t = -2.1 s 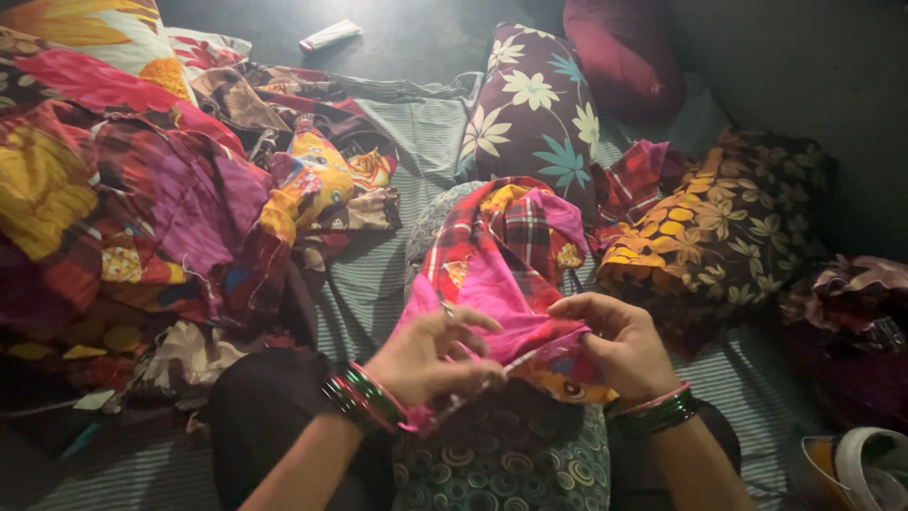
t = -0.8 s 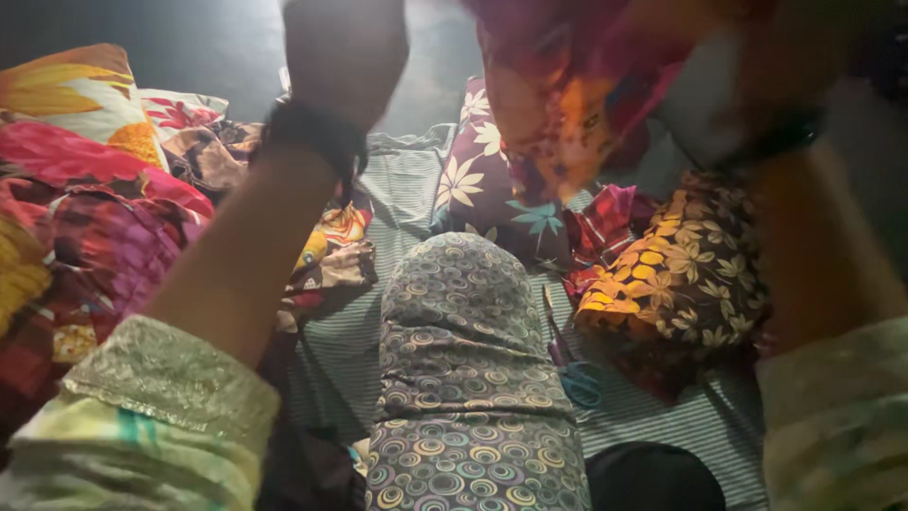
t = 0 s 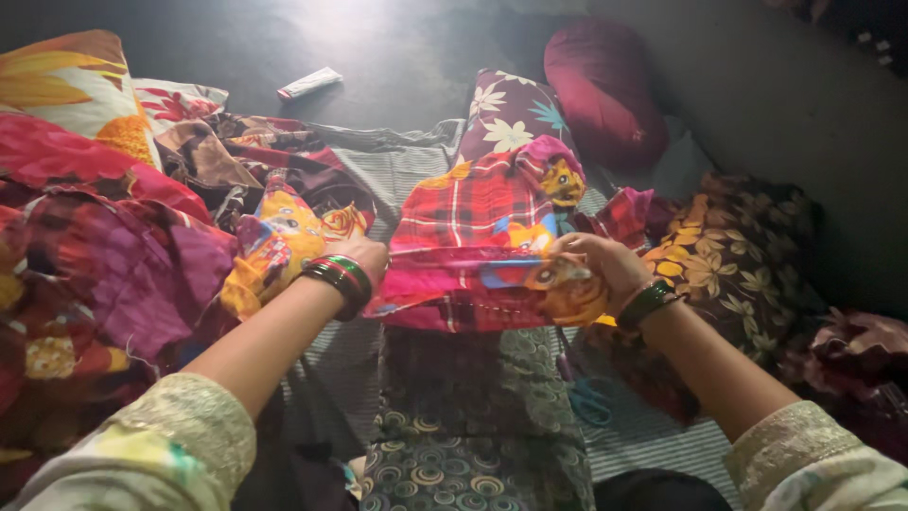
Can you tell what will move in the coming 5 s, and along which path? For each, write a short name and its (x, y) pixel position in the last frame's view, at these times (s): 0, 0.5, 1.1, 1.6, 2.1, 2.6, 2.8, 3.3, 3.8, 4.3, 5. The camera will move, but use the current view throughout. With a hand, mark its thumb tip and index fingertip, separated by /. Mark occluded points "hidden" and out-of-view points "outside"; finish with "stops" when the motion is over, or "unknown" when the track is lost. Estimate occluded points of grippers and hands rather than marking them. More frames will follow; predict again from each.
pink and red plaid cartoon pillowcase: (475, 234) (483, 151) (482, 175) (480, 173) (477, 172) (481, 176) (476, 186) (474, 199) (482, 196) (483, 193) (474, 201)
grey circle-patterned pillow: (475, 423) (475, 423) (475, 423) (475, 423) (475, 423) (475, 423) (475, 423) (475, 423) (475, 423) (475, 341) (464, 372)
left hand: (369, 274)/(372, 271) (419, 139)/(398, 123) (391, 266)/(393, 259) (395, 250)/(396, 248) (392, 253)/(396, 246) (400, 273)/(404, 261) (411, 282)/(400, 277) (414, 290)/(406, 281) (401, 283)/(401, 258) (389, 266)/(395, 260) (377, 306)/(377, 298)
right hand: (572, 256)/(561, 259) (586, 122)/(583, 116) (541, 257)/(545, 261) (531, 266)/(528, 269) (543, 268)/(545, 253) (550, 274)/(545, 266) (546, 278)/(544, 271) (528, 293)/(523, 280) (550, 271)/(543, 262) (541, 274)/(536, 260) (529, 289)/(526, 279)

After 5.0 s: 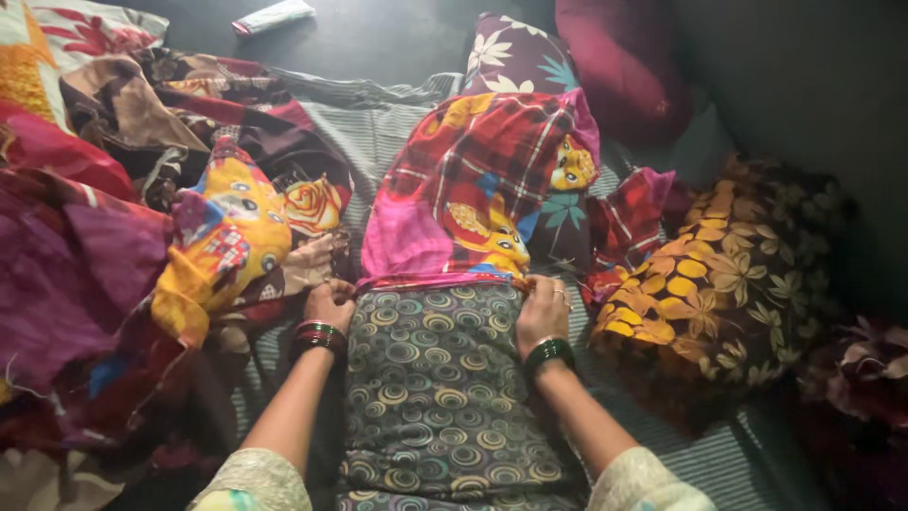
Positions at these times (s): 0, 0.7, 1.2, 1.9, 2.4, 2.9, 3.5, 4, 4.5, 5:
pink and red plaid cartoon pillowcase: (472, 189) (474, 178) (474, 178) (486, 202) (491, 192) (495, 178) (493, 174) (490, 226) (489, 202) (487, 189)
grey circle-patterned pillow: (447, 390) (450, 386) (445, 381) (447, 382) (450, 387) (445, 385) (464, 386) (458, 406) (469, 393) (462, 380)
left hand: (349, 301)/(350, 291) (370, 277)/(355, 274) (378, 279)/(367, 282) (375, 231)/(378, 230) (428, 194)/(435, 177) (425, 247)/(433, 229) (433, 248)/(423, 239) (420, 313)/(411, 296) (421, 302)/(404, 275) (376, 256)/(369, 250)
right hand: (529, 300)/(525, 287) (411, 304)/(420, 260) (442, 231)/(442, 225) (457, 300)/(461, 283) (464, 301)/(474, 308) (469, 302)/(473, 303) (489, 245)/(486, 231) (521, 368)/(527, 358) (553, 304)/(561, 299) (539, 287)/(536, 293)

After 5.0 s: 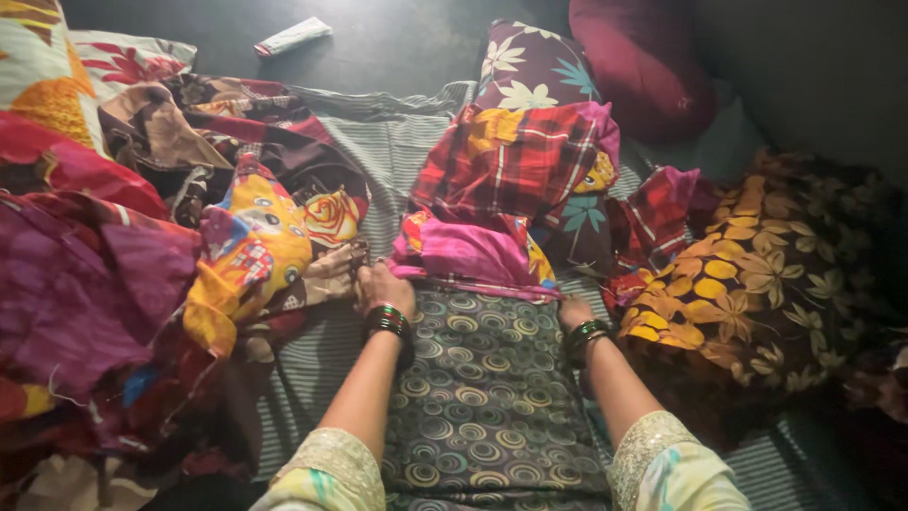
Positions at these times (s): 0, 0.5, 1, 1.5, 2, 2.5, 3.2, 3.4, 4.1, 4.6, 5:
pink and red plaid cartoon pillowcase: (499, 202) (512, 216) (515, 231) (494, 212) (487, 252) (486, 329) (480, 265) (479, 262) (494, 249) (506, 257) (550, 251)
grey circle-patterned pillow: (485, 395) (494, 391) (487, 397) (476, 385) (458, 456) outside (490, 457) (488, 437) (493, 428) (503, 446) (578, 466)
left hand: (391, 275)/(385, 269) (418, 298)/(433, 302) (436, 278)/(458, 270) (400, 307)/(400, 301) (391, 339)/(389, 331) (409, 442)/(411, 432) (385, 381)/(377, 351) (369, 363)/(369, 358) (402, 364)/(405, 368) (401, 379)/(406, 387) (503, 417)/(535, 426)
right hand: (559, 298)/(556, 304) (567, 340)/(555, 346) (566, 336)/(553, 336) (581, 336)/(579, 324) (503, 362)/(504, 356) (493, 504)/(509, 488) (566, 337)/(571, 322) (560, 332)/(562, 323) (560, 377)/(549, 388) (579, 397)/(564, 402) (649, 334)/(632, 340)

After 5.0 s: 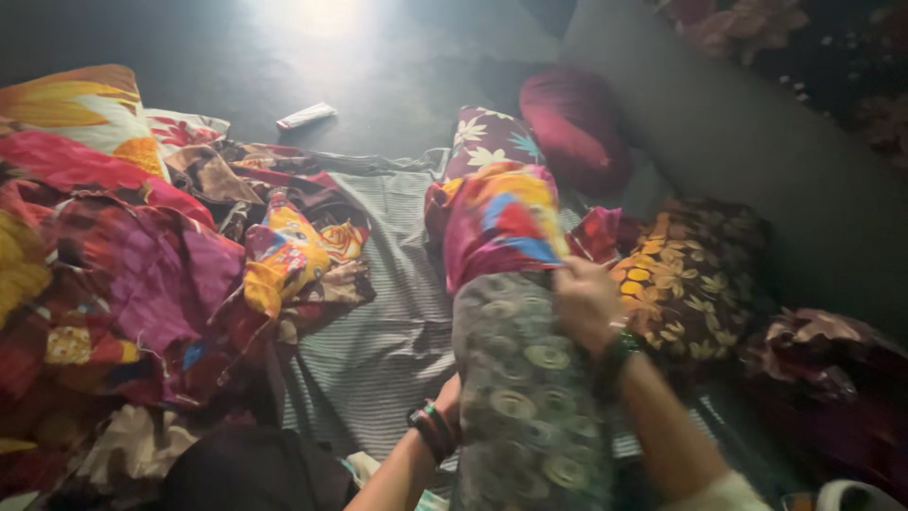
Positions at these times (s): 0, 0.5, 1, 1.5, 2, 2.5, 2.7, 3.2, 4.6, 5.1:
pink and red plaid cartoon pillowcase: (497, 224) (484, 232) (490, 244) (482, 238) (483, 238) (470, 233) (463, 241) (453, 265) (429, 263) (410, 271)
grey circle-patterned pillow: (528, 383) (493, 390) (499, 400) (476, 394) (476, 381) (482, 397) (480, 407) (471, 422) (432, 411) (410, 417)
left hand: (474, 359)/(499, 370) (557, 464)/(539, 380) (528, 456)/(513, 394) (428, 323)/(432, 296) (434, 312)/(434, 301) (435, 303)/(432, 299) (447, 348)/(426, 336) (446, 370)/(431, 355) (442, 343)/(446, 326) (404, 396)/(410, 383)
right hand: (563, 273)/(556, 283) (511, 273)/(517, 272) (482, 320)/(485, 318) (486, 344)/(485, 325) (488, 334)/(486, 310) (490, 318)/(491, 306) (486, 317)/(496, 310) (470, 363)/(468, 352) (479, 348)/(476, 342) (420, 383)/(421, 369)

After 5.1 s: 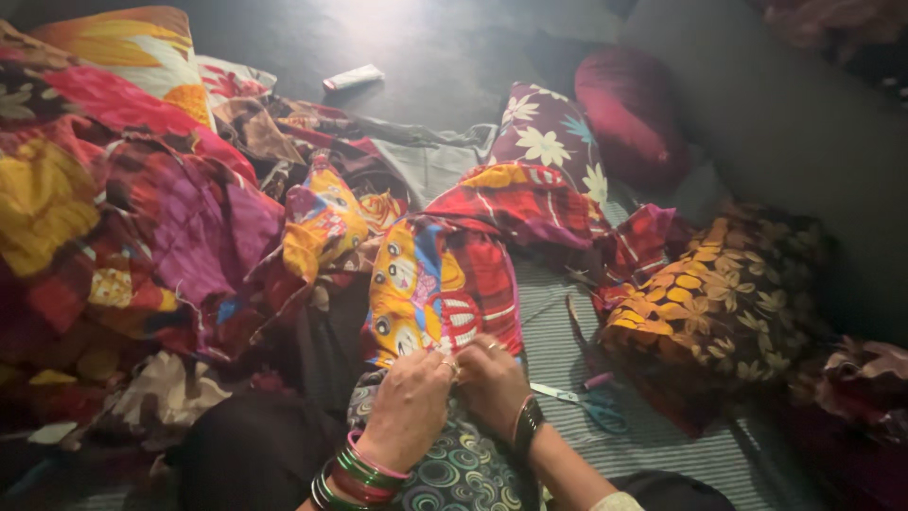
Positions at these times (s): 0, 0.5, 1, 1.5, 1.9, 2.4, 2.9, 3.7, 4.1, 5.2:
pink and red plaid cartoon pillowcase: (461, 258) (457, 260) (461, 267) (513, 212) (522, 237) (520, 229) (512, 234) (521, 226) (515, 229) (514, 260)
grey circle-patterned pillow: (447, 405) (451, 391) (462, 400) (516, 349) (494, 368) (489, 361) (491, 358) (493, 353) (488, 359) (484, 380)
left hand: (444, 383)/(451, 371) (444, 367)/(445, 350) (445, 380)/(394, 336) (427, 357)/(430, 338) (418, 344)/(423, 334) (468, 369)/(458, 323) (460, 343)/(443, 302) (462, 306)/(463, 302) (465, 313)/(468, 307) (495, 353)/(499, 342)
right hand: (458, 371)/(462, 358) (519, 339)/(522, 334) (517, 354)/(502, 360) (556, 237)/(541, 236) (493, 324)/(481, 318) (487, 286)/(482, 281) (480, 321)/(474, 317) (476, 316)/(474, 296) (549, 308)/(543, 299) (555, 358)/(566, 360)

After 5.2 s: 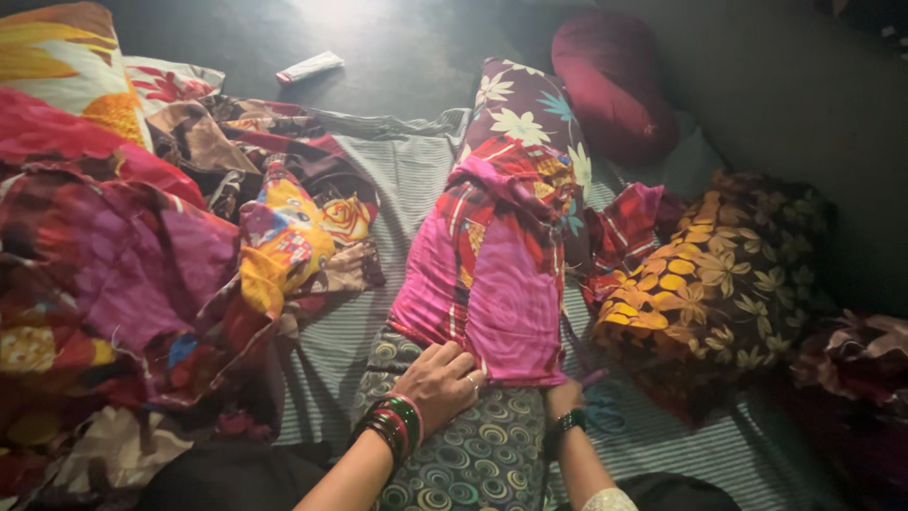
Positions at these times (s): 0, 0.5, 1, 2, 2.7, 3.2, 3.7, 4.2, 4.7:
pink and red plaid cartoon pillowcase: (490, 267) (490, 269) (473, 267) (523, 295) (567, 331) (532, 339) (508, 319) (453, 314) (419, 313)
grey circle-patterned pillow: (465, 405) (473, 403) (474, 417) (543, 460) (580, 496) outside (529, 484) (460, 482) (443, 472)
left hand: (472, 389)/(476, 375) (431, 356)/(367, 342) (431, 375)/(419, 343) (623, 424)/(622, 391) (580, 479)/(583, 463) (546, 497)/(565, 473) (515, 505)/(515, 492) (495, 478)/(482, 434) (451, 472)/(454, 461)
right hand: (542, 364)/(554, 364) (532, 389)/(523, 395) (465, 368)/(480, 370) (642, 435)/(632, 411) (651, 464)/(649, 436) (569, 494)/(576, 484) (578, 373)/(584, 363) (519, 406)/(522, 406) (542, 384)/(538, 373)

